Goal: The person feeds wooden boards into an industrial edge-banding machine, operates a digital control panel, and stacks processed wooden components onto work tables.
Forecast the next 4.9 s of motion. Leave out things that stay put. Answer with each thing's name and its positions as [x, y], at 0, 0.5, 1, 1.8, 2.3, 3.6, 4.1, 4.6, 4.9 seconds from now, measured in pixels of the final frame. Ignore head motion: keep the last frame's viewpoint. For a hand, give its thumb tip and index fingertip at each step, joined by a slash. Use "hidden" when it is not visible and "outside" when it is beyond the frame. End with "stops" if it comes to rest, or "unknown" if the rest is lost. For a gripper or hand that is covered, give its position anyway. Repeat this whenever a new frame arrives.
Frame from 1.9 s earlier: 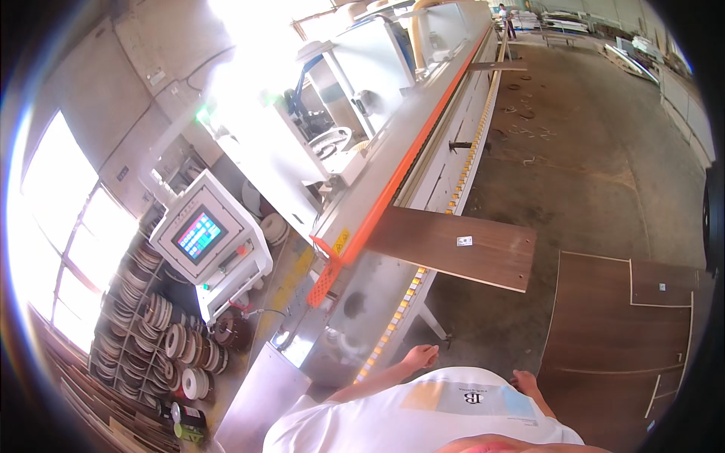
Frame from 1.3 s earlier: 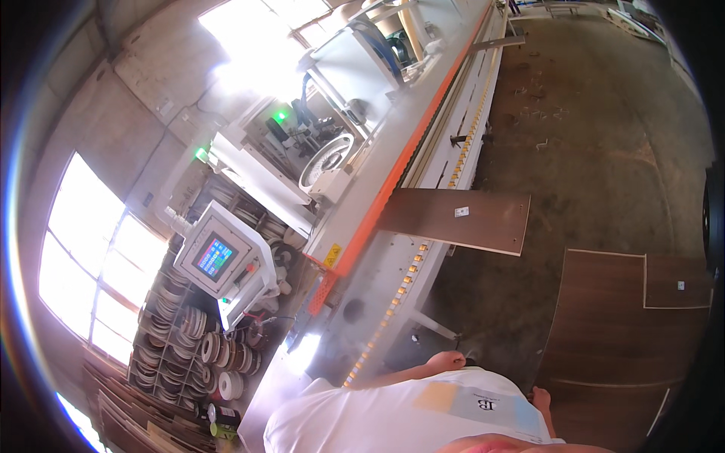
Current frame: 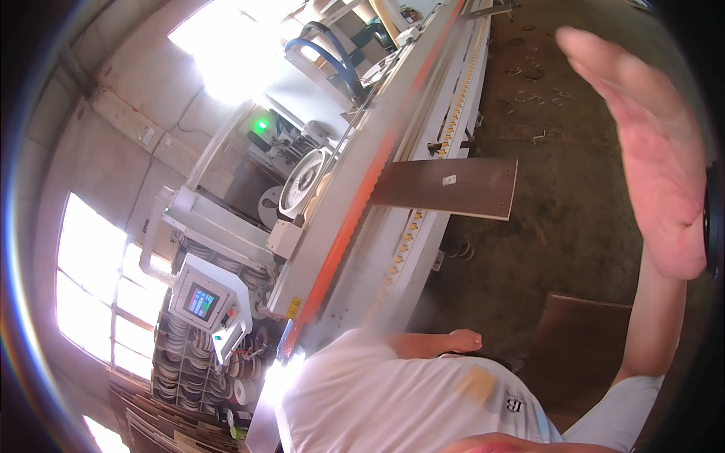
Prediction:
brown wooden board with label: [674, 341] [674, 341] [674, 341] [674, 341] [669, 338] [426, 401] [360, 412] [343, 419] [323, 416]
left hand: [479, 346]/[475, 346] [469, 352]/[469, 352] [523, 231]/[528, 229] [522, 358]/[522, 357] [493, 365]/[490, 366] [353, 358]/[357, 366] [322, 367]/[320, 364] [324, 364]/[322, 355] [305, 389]/[305, 388]

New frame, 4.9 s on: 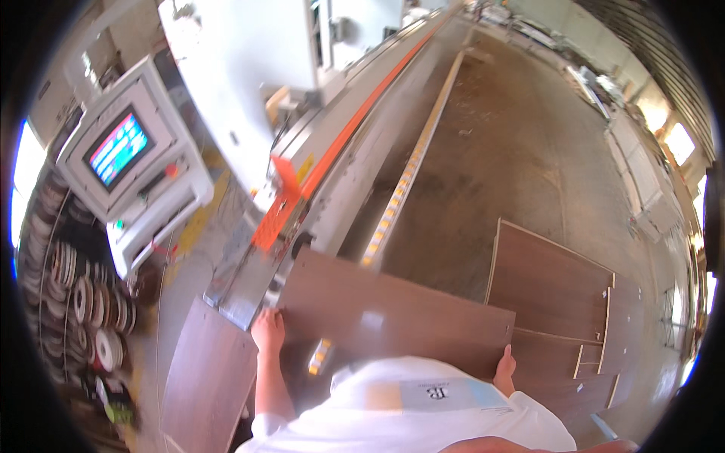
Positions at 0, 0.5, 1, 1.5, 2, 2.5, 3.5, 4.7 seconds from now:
brown wooden board with label: [391, 317] [362, 294] [362, 286] [386, 251] [469, 88] stops
air blow gun with hose: [174, 256] [174, 256] [174, 256] [174, 256] [174, 256] [174, 262] [454, 326] [453, 405]
left hand: [279, 315]/[276, 313] [317, 314]/[291, 308] [321, 303]/[295, 297] [338, 270]/[319, 260] [244, 273]/[251, 281] [178, 256]/[174, 264] [443, 326]/[442, 314] [440, 399]/[443, 390]
right hand: [510, 345]/[501, 349] [474, 337]/[463, 339] [464, 335]/[468, 341] [476, 296]/[480, 305] [480, 319]/[476, 321] [476, 361]/[478, 359] [438, 452]/outside [430, 450]/[428, 449]

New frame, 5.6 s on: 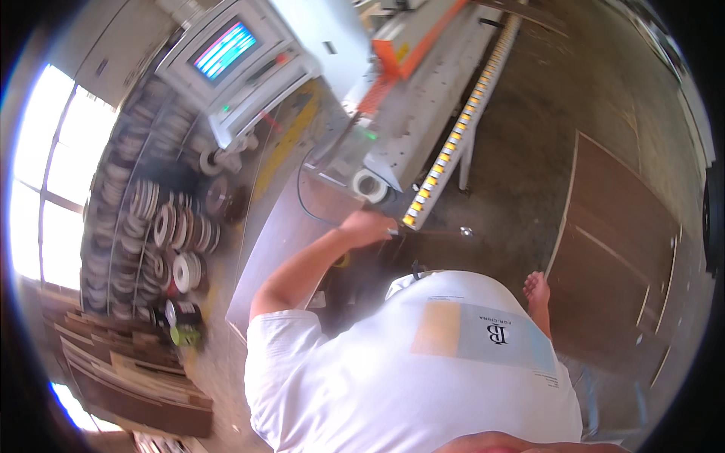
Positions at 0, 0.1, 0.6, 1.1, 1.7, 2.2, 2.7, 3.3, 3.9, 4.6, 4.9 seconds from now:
air blow gun with hose: [399, 231] [350, 197] [262, 136] hidden hidden hidden hidden hidden hidden hidden hidden
pair of narrow brown boards: [651, 308] [651, 308] [651, 308] [651, 308] [651, 308] [651, 308] [651, 308] [652, 306] [641, 317] [586, 314] [584, 314]
left hand: [384, 237]/[388, 227] [336, 202]/[338, 194] [273, 134]/[270, 135] [337, 145]/[337, 142] [477, 335]/[477, 331] [533, 335]/[528, 331] [607, 333]/[605, 329] [632, 314]/[636, 304] [588, 317]/[592, 307] [513, 301]/[504, 300] [507, 281]/[501, 283]
right hand: [537, 271]/[530, 272] [509, 266]/[506, 269] [494, 318]/[498, 318] [481, 350]/[476, 353] [476, 393]/[471, 391] [452, 403]/[450, 399] [500, 427]/[494, 424] [492, 433]/[484, 430] [507, 423]/[500, 422] [495, 414]/[490, 412] [527, 372]/[522, 370]

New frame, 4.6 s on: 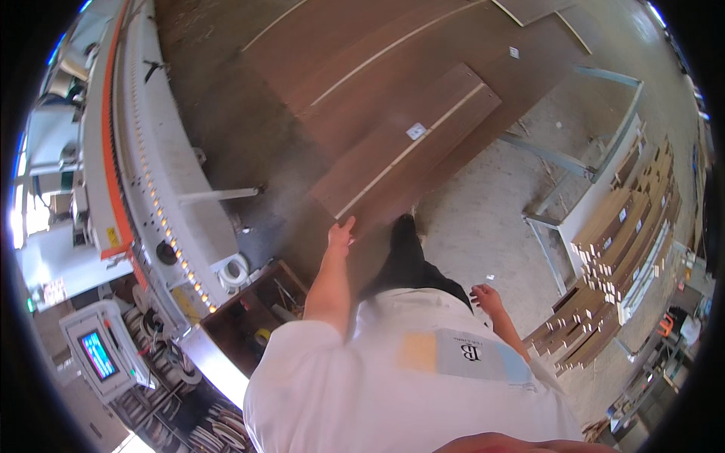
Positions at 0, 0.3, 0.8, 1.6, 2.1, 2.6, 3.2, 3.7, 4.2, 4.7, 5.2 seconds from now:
pair of narrow brown boards: [408, 143] [364, 179] [289, 220] [227, 221] [221, 229] [220, 195] [139, 103] stops
left hand: [353, 217]/[350, 224] [295, 245]/[300, 248] [217, 283]/[222, 282] [189, 303]/[194, 303] [191, 276]/[193, 288] [175, 250]/[174, 260] [206, 229]/[213, 235] [265, 237]/[269, 235] [310, 257]/[310, 253] [361, 244]/[368, 238] [406, 179]/[404, 182]
right hand: [474, 288]/[471, 289] [446, 234]/[444, 235] [396, 189]/[391, 203] [293, 142]/[298, 151] [273, 189]/[286, 193] [247, 155]/[262, 158] [268, 179]/[285, 180] [393, 275]/[394, 283] [427, 290]/[426, 299] [464, 273]/[457, 276] [504, 241]/[500, 246]

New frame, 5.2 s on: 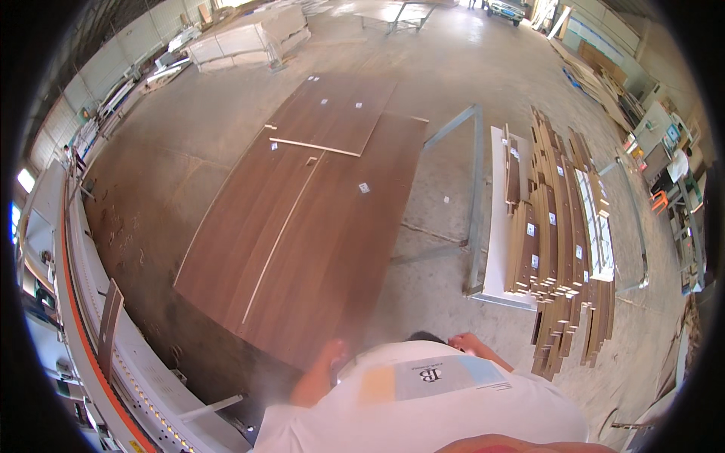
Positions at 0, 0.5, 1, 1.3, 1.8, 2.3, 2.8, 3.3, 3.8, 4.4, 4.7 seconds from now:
wide brown wooden board: [356, 112] [356, 112] [356, 112] [360, 124] [363, 125] [371, 153] [352, 217] [338, 338] [290, 419] [234, 447] [221, 446]
left hand: [346, 342]/[347, 344] [342, 353]/[341, 352] [387, 329]/[391, 331] [391, 325]/[396, 328] [378, 295]/[378, 298] [367, 255]/[366, 260] [327, 356]/[331, 357] [340, 430]/[353, 428] outside outside outside
right hand: [450, 340]/[450, 345] [404, 256]/[403, 265] [379, 161]/[380, 168] [377, 156]/[378, 164] [387, 175]/[387, 181] [398, 247]/[400, 256] [419, 216]/[420, 228] [400, 254]/[402, 258] [359, 220]/[356, 227] [317, 286]/[318, 288] [319, 296]/[324, 297]

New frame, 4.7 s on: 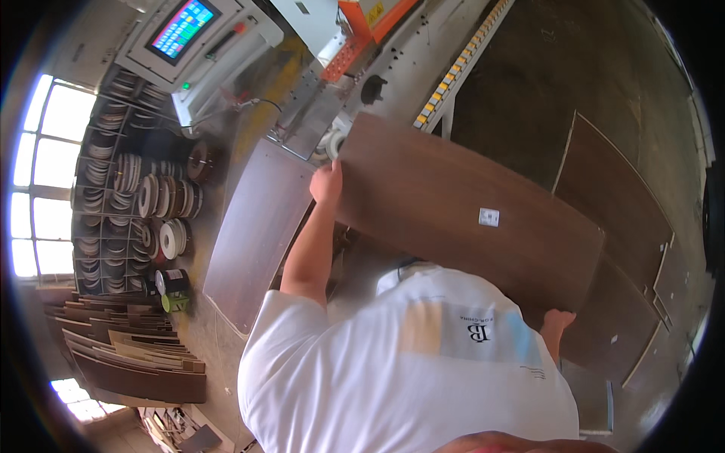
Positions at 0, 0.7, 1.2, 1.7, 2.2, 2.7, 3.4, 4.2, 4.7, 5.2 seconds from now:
wide brown wooden board: [467, 212] [429, 159] [441, 144] [472, 116] [574, 50] [574, 50] [574, 50] [574, 50] [574, 50] hidden
left hand: [337, 160]/[333, 172] [367, 147]/[360, 132] [381, 125]/[375, 112] [406, 105]/[403, 94] [457, 178]/[462, 178] unknown
right hand: [573, 309]/[566, 304] [536, 266]/[527, 267] [543, 247]/[531, 247] [552, 211]/[546, 209] [467, 304]/[468, 304] [439, 341]/[441, 340] [484, 407]/[479, 402] [469, 404]/[466, 402] [533, 392]/[531, 390] [563, 367]/[560, 365]

